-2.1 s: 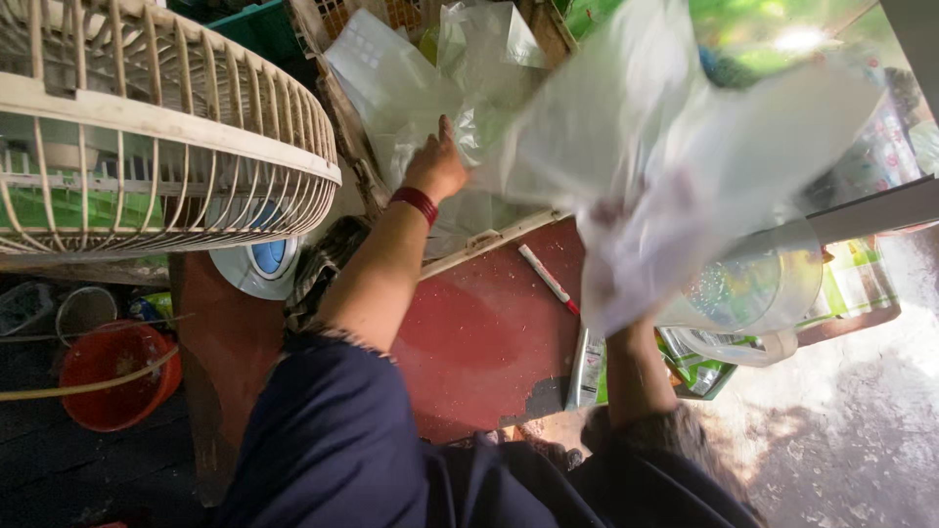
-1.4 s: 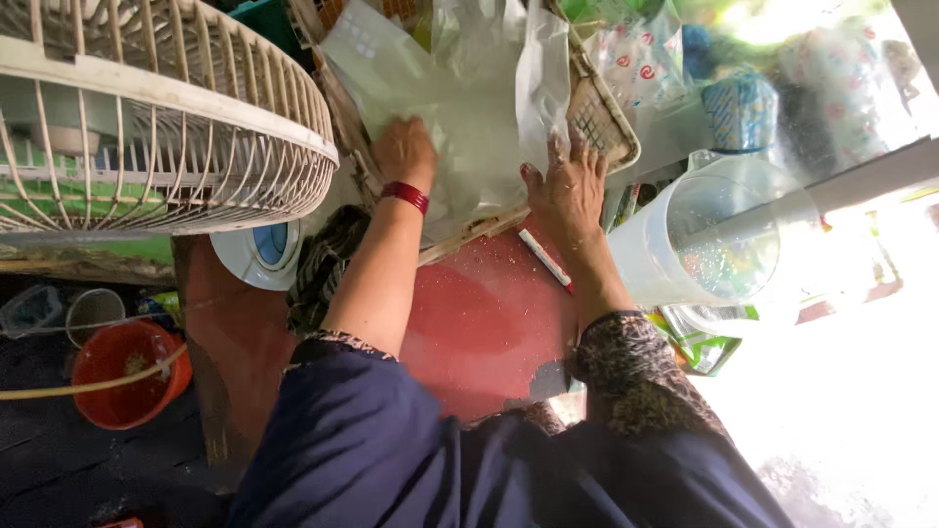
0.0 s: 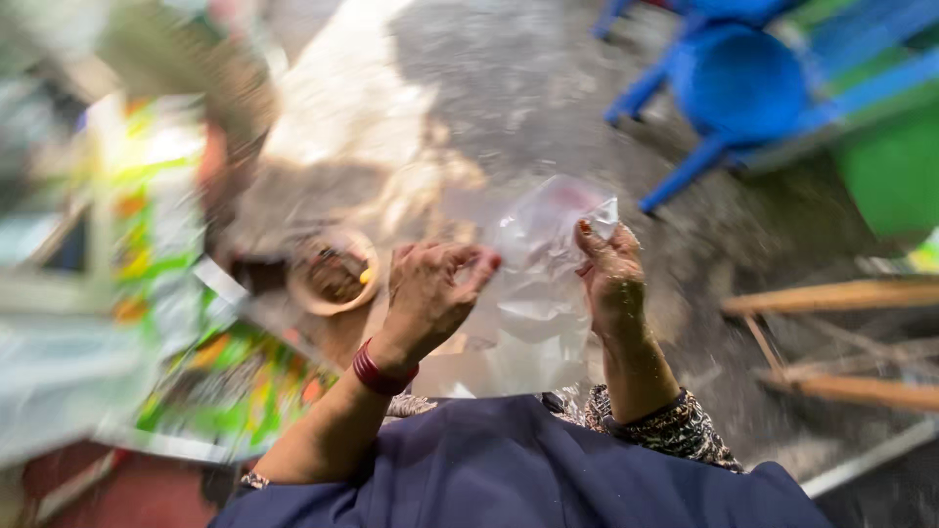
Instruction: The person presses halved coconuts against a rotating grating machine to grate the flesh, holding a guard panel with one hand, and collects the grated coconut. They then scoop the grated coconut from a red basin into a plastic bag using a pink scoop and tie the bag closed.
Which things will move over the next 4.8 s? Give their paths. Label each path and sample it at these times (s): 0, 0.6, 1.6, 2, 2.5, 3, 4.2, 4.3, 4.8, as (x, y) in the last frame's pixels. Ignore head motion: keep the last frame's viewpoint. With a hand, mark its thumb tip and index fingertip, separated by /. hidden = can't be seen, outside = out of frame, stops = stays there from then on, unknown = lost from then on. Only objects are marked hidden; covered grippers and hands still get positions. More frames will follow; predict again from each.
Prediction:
clear plastic bag: (540, 271) (862, 404) outside outside outside outside outside outside outside
left hand: (504, 268)/(483, 260) (834, 370)/(825, 370) outside outside outside outside outside outside outside
right hand: (585, 228)/(575, 215) (906, 395)/(905, 400) outside outside outside outside outside outside outside

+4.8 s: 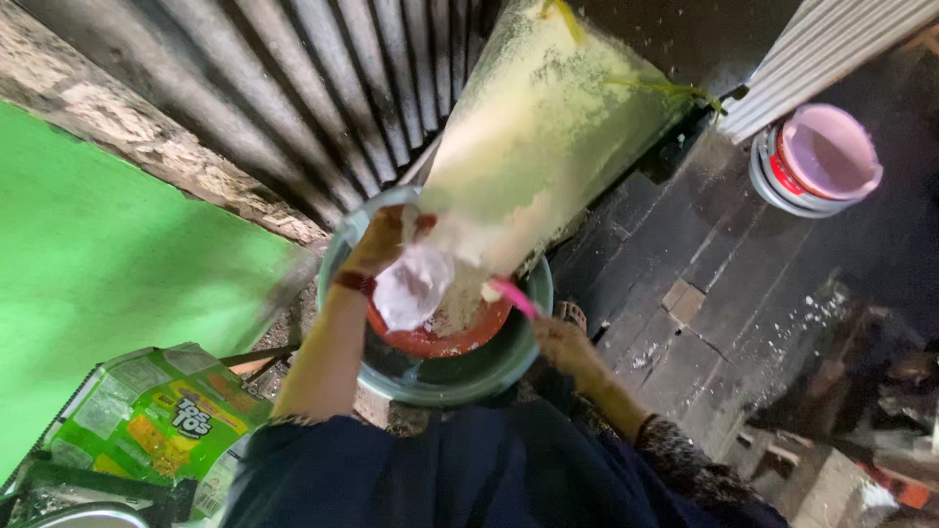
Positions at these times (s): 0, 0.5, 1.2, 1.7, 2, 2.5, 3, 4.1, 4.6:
clear plastic bag: (412, 282) (421, 283) (412, 282) (392, 299) (387, 306) (384, 307) (400, 302) stops
pink scoop: (512, 295) (524, 251) (508, 221) (471, 161) (583, 142) (522, 215) (521, 213) (597, 121) (542, 176)
left hand: (443, 222)/(437, 209) (432, 213)/(429, 194) (415, 208)/(430, 188) (390, 217)/(420, 214) (374, 282)/(400, 219) (393, 253)/(415, 218) (418, 249)/(432, 222) (421, 225)/(435, 229) (422, 231)/(431, 236)
right hand: (536, 327)/(527, 320) (554, 277)/(540, 270) (526, 239)/(512, 229) (500, 224)/(492, 209) (481, 233)/(477, 213) (483, 241)/(479, 220) (492, 226)/(489, 204) (497, 179)/(502, 151) (491, 205)/(494, 175)

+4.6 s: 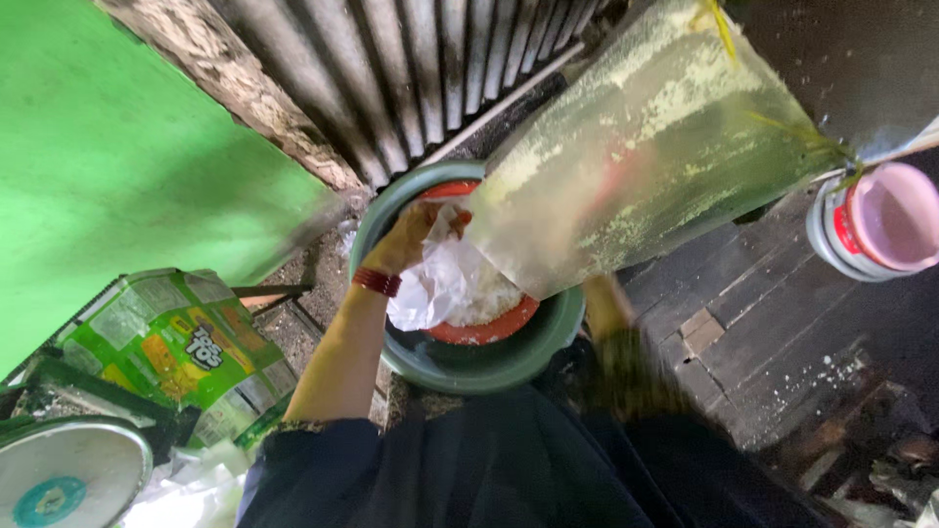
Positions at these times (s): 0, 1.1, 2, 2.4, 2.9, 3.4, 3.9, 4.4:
clear plastic bag: (434, 279) (396, 255) (330, 228) (375, 225) (370, 175) (391, 169) (342, 173) (398, 197)
pink scoop: (613, 179) hidden (462, 334) hidden hidden hidden hidden hidden
red basin: (469, 264) (469, 264) (469, 264) (469, 264) (459, 255) (461, 264) (431, 270) (446, 271)
left hand: (477, 210)/(483, 217) (368, 270)/(316, 250) (330, 267)/(251, 234) (330, 270)/(312, 228) (405, 304)/(366, 287) (420, 289)/(390, 263) (377, 283)/(336, 247) (382, 297)/(349, 259)
right hand: (550, 196)/(561, 165) (491, 282)/(490, 270) (477, 309)/(468, 305) (390, 193)/(384, 162) (412, 181)/(393, 164) (425, 185)/(412, 164) (404, 167)/(389, 155) (469, 213)/(464, 194)

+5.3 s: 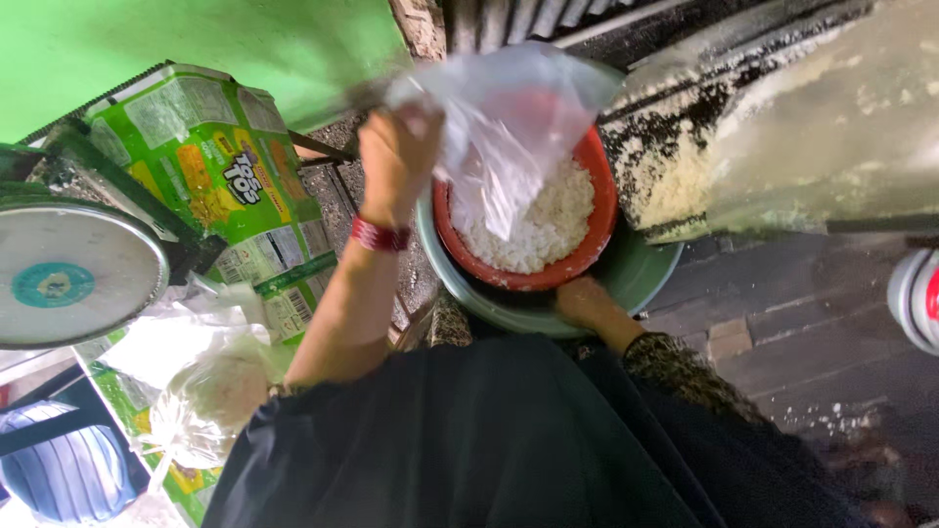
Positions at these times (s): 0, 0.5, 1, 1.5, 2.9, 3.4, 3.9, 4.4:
clear plastic bag: (506, 129) (497, 120) (481, 117) (505, 103) (457, 67) (477, 143) (482, 173) (476, 180)
pink scoop: hidden hidden (586, 270) (543, 179) (564, 197) (573, 233) (509, 191) (603, 247)
left hand: (441, 122)/(424, 108) (428, 144)/(429, 116) (438, 130)/(410, 46) (443, 150)/(445, 126) (478, 137)/(494, 100) (549, 233)/(583, 156) (477, 189)/(406, 91) (443, 193)/(412, 135)
right hand: (539, 298)/(549, 296) (556, 260)/(556, 239) (568, 287)/(554, 279) (532, 182)/(526, 191) (583, 216)/(582, 216) (579, 208)/(566, 191) (558, 230)/(541, 197) (530, 228)/(543, 219)

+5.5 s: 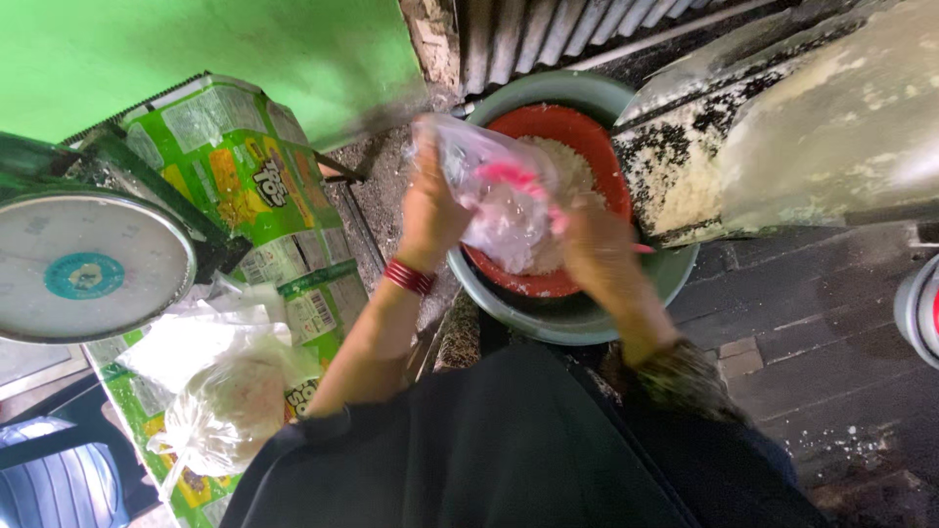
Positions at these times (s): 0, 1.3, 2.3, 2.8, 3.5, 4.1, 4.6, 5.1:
clear plastic bag: (496, 191) (525, 198) (489, 205) (486, 205) (475, 200) (478, 206) (511, 209) (510, 183)
pink scoop: (514, 179) (560, 233) (504, 190) (603, 193) (580, 203) (601, 217) (576, 204) (716, 71)
left hand: (477, 197)/(423, 116) (487, 235)/(490, 145) (454, 253)/(436, 164) (454, 246)/(416, 162) (426, 216)/(384, 166) (432, 231)/(389, 179) (521, 272)/(502, 188) (463, 236)/(420, 108)
right hand: (574, 222)/(546, 186) (569, 239)/(563, 220) (515, 237)/(526, 228) (609, 239)/(622, 250) (596, 229)/(602, 212) (589, 260)/(598, 268) (548, 250)/(578, 227) (707, 126)/(702, 132)

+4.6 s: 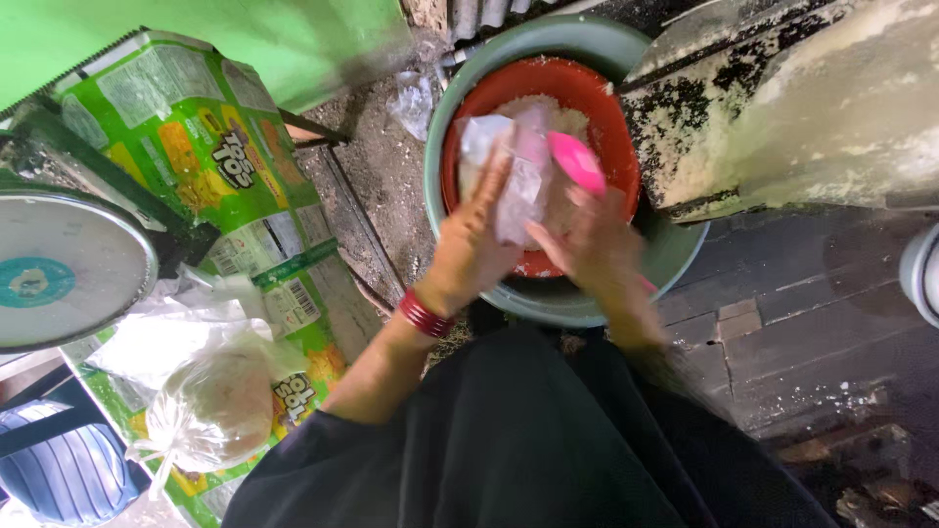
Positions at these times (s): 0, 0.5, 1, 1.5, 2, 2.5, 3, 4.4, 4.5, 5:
clear plastic bag: (506, 173) (505, 147) (441, 166) (422, 182) (418, 192) (457, 201) (426, 190) (427, 162) (442, 170) (409, 182)
pink scoop: (578, 164) (751, 2) (716, 10) (624, 214) (637, 181) (659, 126) (504, 160) (626, 152) (590, 166) (598, 106)
left hand: (518, 242)/(495, 150) (449, 214)/(387, 61) (248, 181)/(248, 199) (262, 251)/(271, 189) (292, 255)/(247, 170) (460, 247)/(432, 134) (391, 279)/(344, 154) (519, 266)/(494, 134) (532, 282)/(508, 146) (330, 289)/(278, 160)
right hand: (548, 217)/(580, 190) (734, 71)/(727, 79) (672, 64)/(678, 79) (544, 193)/(537, 173) (601, 205)/(599, 202) (752, 124)/(751, 123) (567, 181)/(533, 133) (690, 167)/(701, 162) (577, 182)/(597, 167) (633, 159)/(616, 121)

